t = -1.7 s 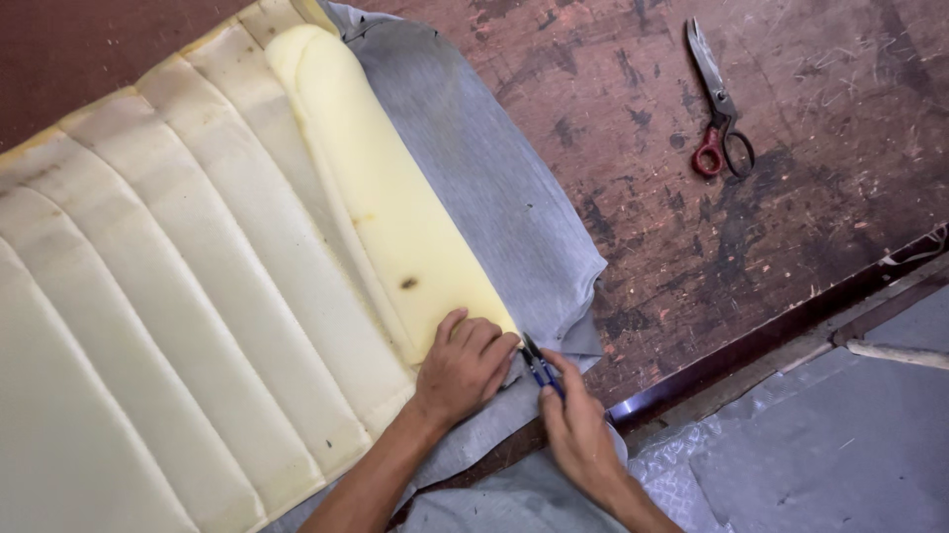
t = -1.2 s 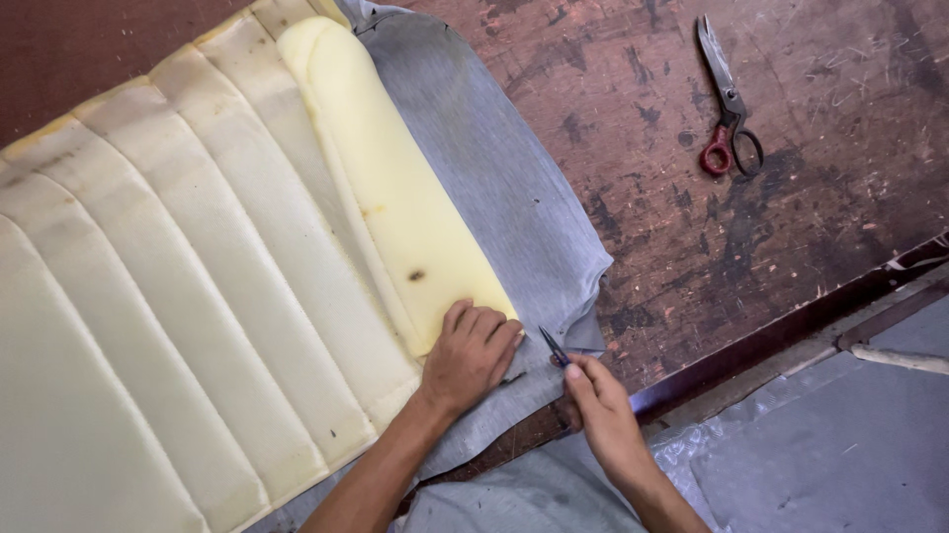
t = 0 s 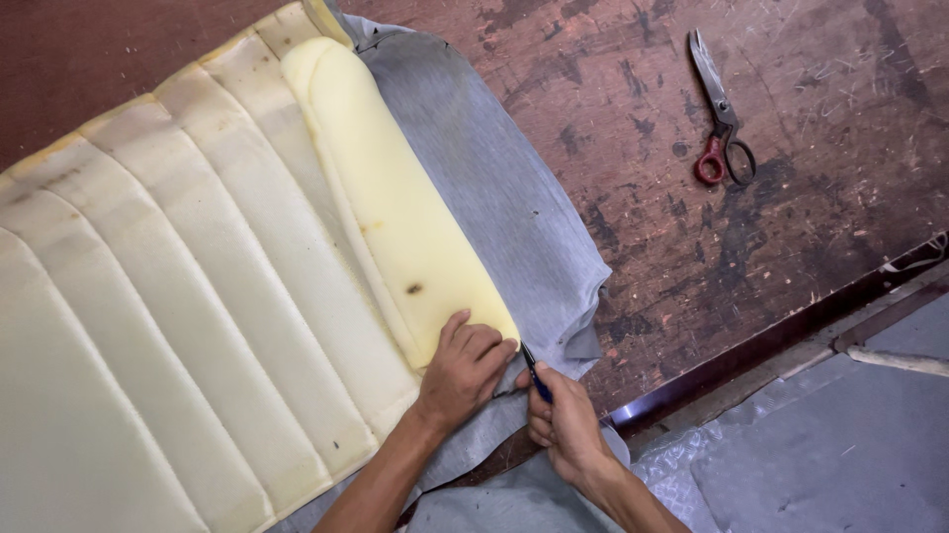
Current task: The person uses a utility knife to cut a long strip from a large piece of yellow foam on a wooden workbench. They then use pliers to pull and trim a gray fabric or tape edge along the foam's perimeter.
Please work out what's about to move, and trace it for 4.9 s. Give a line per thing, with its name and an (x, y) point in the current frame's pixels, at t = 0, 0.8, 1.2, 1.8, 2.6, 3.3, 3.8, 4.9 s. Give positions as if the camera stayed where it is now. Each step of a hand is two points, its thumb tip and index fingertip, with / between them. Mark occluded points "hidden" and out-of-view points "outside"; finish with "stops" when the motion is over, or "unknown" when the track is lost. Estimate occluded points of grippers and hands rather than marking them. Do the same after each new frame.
yellow foam seat cover with gray fabric: (279, 287) (287, 287) (283, 288) (275, 295) (264, 316) (263, 314) (269, 305) (261, 320)
blue-handled thread snips: (535, 373) (540, 356) (537, 355) (544, 354) (557, 358) (542, 387) (542, 360) (528, 351)
left hand: (507, 362)/(512, 344) (504, 359)/(508, 344) (503, 356)/(507, 341) (498, 358)/(495, 349) (507, 362)/(503, 337) (513, 360)/(504, 343) (512, 356)/(503, 339) (506, 378)/(502, 364)
right hand: (544, 366)/(524, 386) (548, 347)/(530, 365) (547, 343)/(523, 365) (551, 346)/(533, 366) (559, 368)/(568, 334) (545, 407)/(559, 371) (540, 379)/(553, 344) (521, 371)/(542, 331)

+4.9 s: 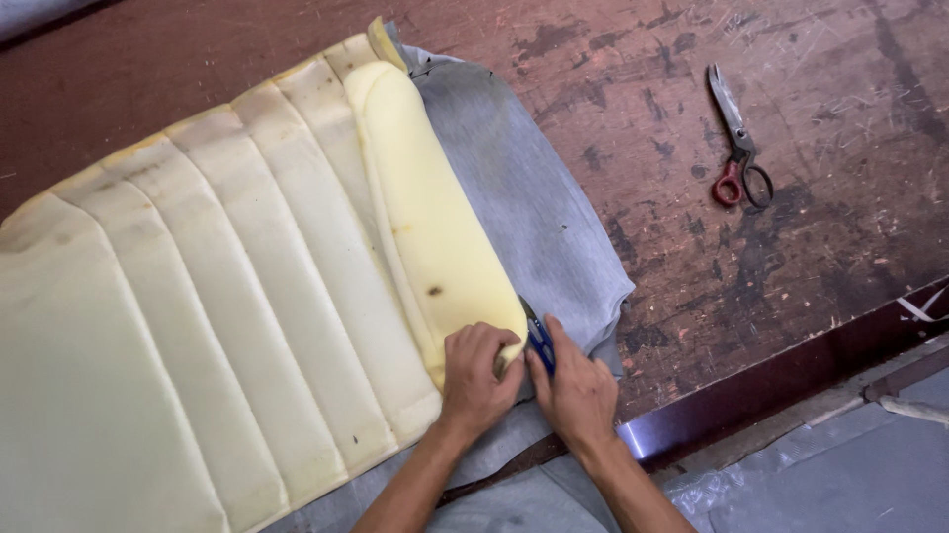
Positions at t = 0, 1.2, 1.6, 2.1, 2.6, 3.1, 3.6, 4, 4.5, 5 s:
yellow foam seat cover with gray fabric: (304, 289) (296, 292) (288, 293) (286, 292) (287, 295) (296, 302) (281, 311) (279, 317) (264, 307) (268, 315)
blue-handled thread snips: (538, 336) (503, 275) (489, 257) (476, 224) (476, 231) (495, 260) (483, 242) (478, 225) (461, 201) (518, 265)
left hand: (518, 358)/(514, 343) (510, 379)/(506, 367) (495, 385)/(486, 374) (485, 387)/(480, 368) (492, 246)/(457, 222) (474, 264)/(464, 244) (484, 278)/(473, 262) (482, 289)/(473, 272) (453, 285)/(450, 269) (486, 275)/(460, 235)
right hand: (532, 355)/(552, 317) (521, 324)/(518, 283) (501, 298)/(505, 260) (476, 262)/(486, 217) (486, 264)/(481, 221) (494, 280)/(505, 247) (490, 270)/(491, 231) (490, 255)/(488, 212) (460, 221)/(469, 187) (520, 285)/(530, 253)

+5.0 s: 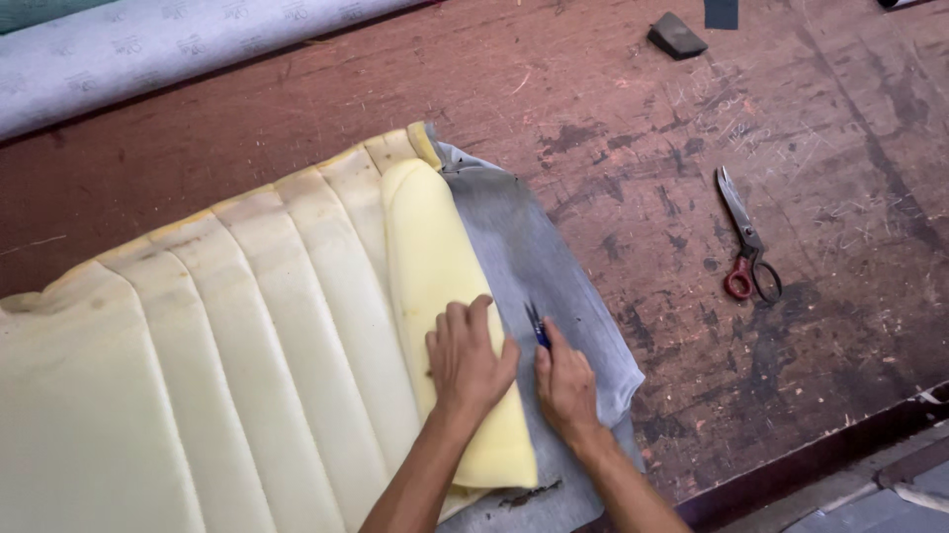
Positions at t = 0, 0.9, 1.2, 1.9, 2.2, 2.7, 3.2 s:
yellow foam seat cover with gray fabric: (305, 370) (306, 359) (305, 355) (300, 353) (314, 341) (302, 339) (290, 359)
blue-handled thread snips: (538, 327) (496, 280) (492, 278) (483, 260) (480, 234) (460, 204) (477, 241)
left hand: (509, 336)/(485, 298) (475, 276)/(466, 260) (475, 276)/(467, 261) (480, 277)/(472, 268) (479, 280)/(471, 275) (437, 293)/(429, 286) (424, 304)/(419, 298)
right hand: (540, 346)/(549, 316) (504, 302)/(507, 269) (496, 300)/(503, 269) (489, 288)/(495, 249) (485, 257)/(490, 223) (458, 221)/(470, 195) (479, 263)/(489, 233)

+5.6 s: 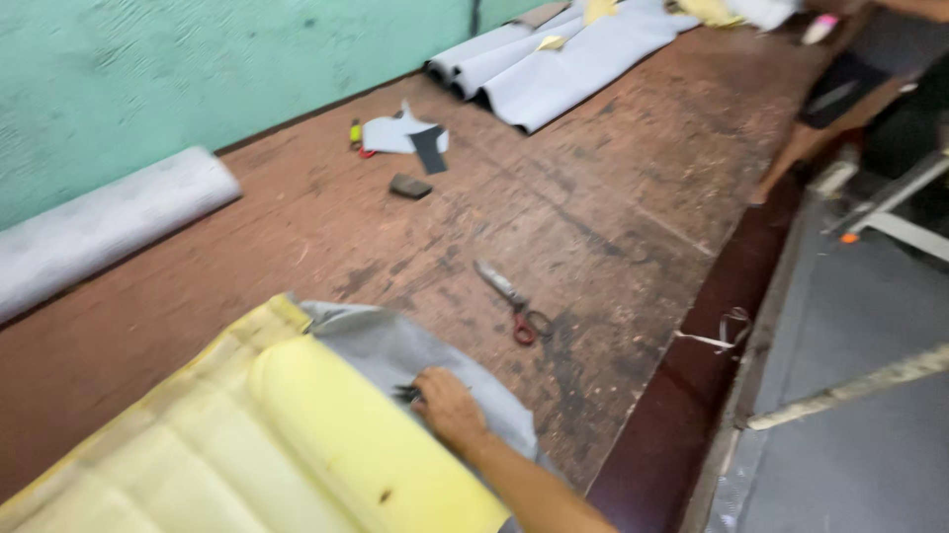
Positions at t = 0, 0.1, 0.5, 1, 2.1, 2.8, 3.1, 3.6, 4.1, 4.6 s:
yellow foam seat cover with gray fabric: (222, 452) (222, 452) (222, 452) (222, 452) outside outside outside outside outside outside
blue-handled thread snips: (408, 394) (421, 391) (405, 360) (375, 437) (345, 462) (360, 437) (373, 460) (370, 504) outside (344, 500)
right hand: (415, 411)/(418, 384) (424, 404)/(427, 379) (381, 369)/(398, 351) (372, 452)/(371, 405) (336, 467)/(318, 433) (334, 479)/(351, 483) (353, 497)/(365, 507) outside/(315, 486) outside (309, 516)/(307, 508)

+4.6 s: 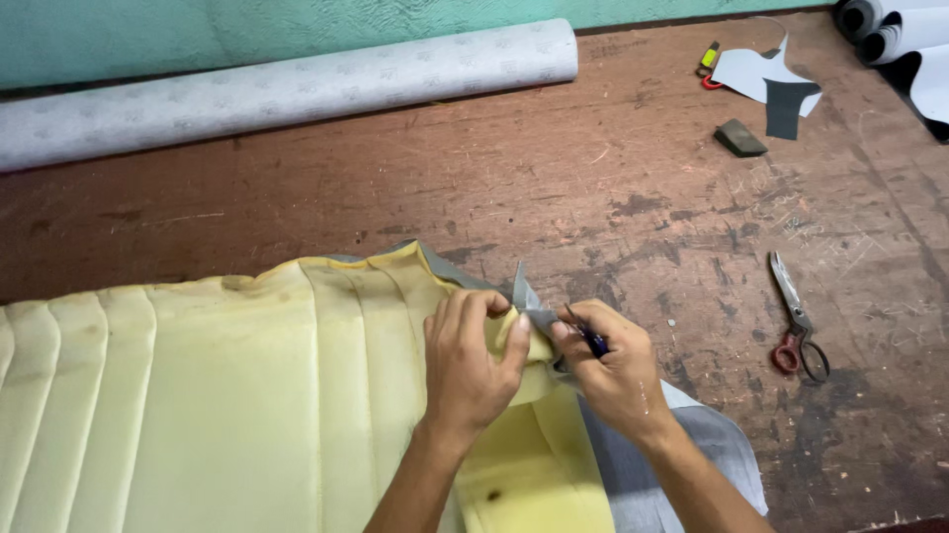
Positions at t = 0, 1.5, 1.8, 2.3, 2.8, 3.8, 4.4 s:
yellow foam seat cover with gray fabric: (363, 400) (369, 410) (369, 409) (377, 409) stops
blue-handled thread snips: (589, 336) (582, 292) (604, 300) (640, 337) (610, 306) (596, 343) (594, 349)
left hand: (523, 321)/(503, 309) (545, 323)/(540, 313) (553, 322)/(549, 318) (565, 329)/(556, 325) (553, 328)/(553, 323) (560, 337)/(557, 323) (568, 349)/(566, 334)
right hand: (560, 329)/(557, 324) (556, 304)/(561, 312) (578, 309)/(579, 315) (600, 355)/(611, 326) (584, 319)/(578, 328) (614, 352)/(592, 373) (611, 354)/(595, 368)

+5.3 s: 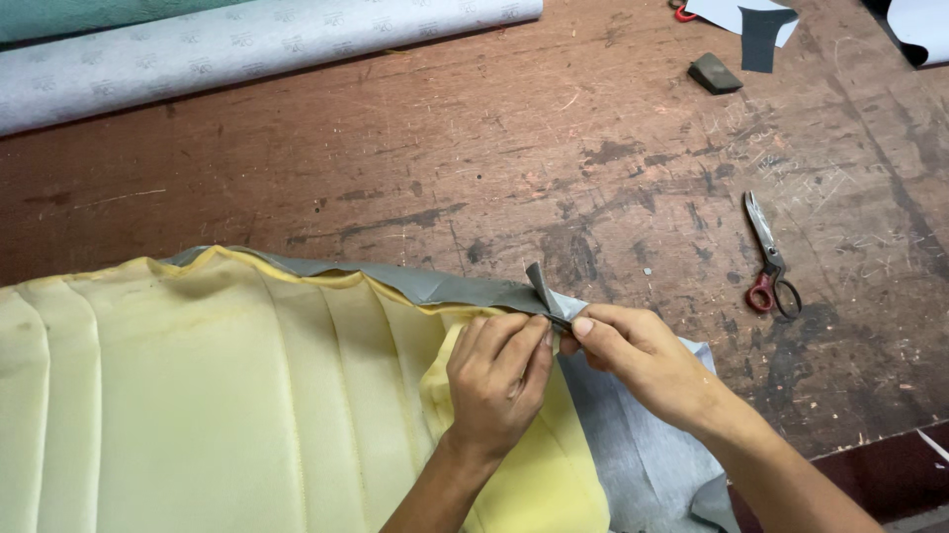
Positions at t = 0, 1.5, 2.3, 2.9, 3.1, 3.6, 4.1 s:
blue-handled thread snips: (564, 324) (622, 295) (567, 314) (561, 310) stops
left hand: (547, 335)/(542, 318) (531, 302)/(530, 296) (535, 305)/(533, 298) stops
right hand: (582, 326)/(573, 355) (588, 305)/(584, 293) (581, 317)/(563, 331) (575, 311)/(558, 324) stops

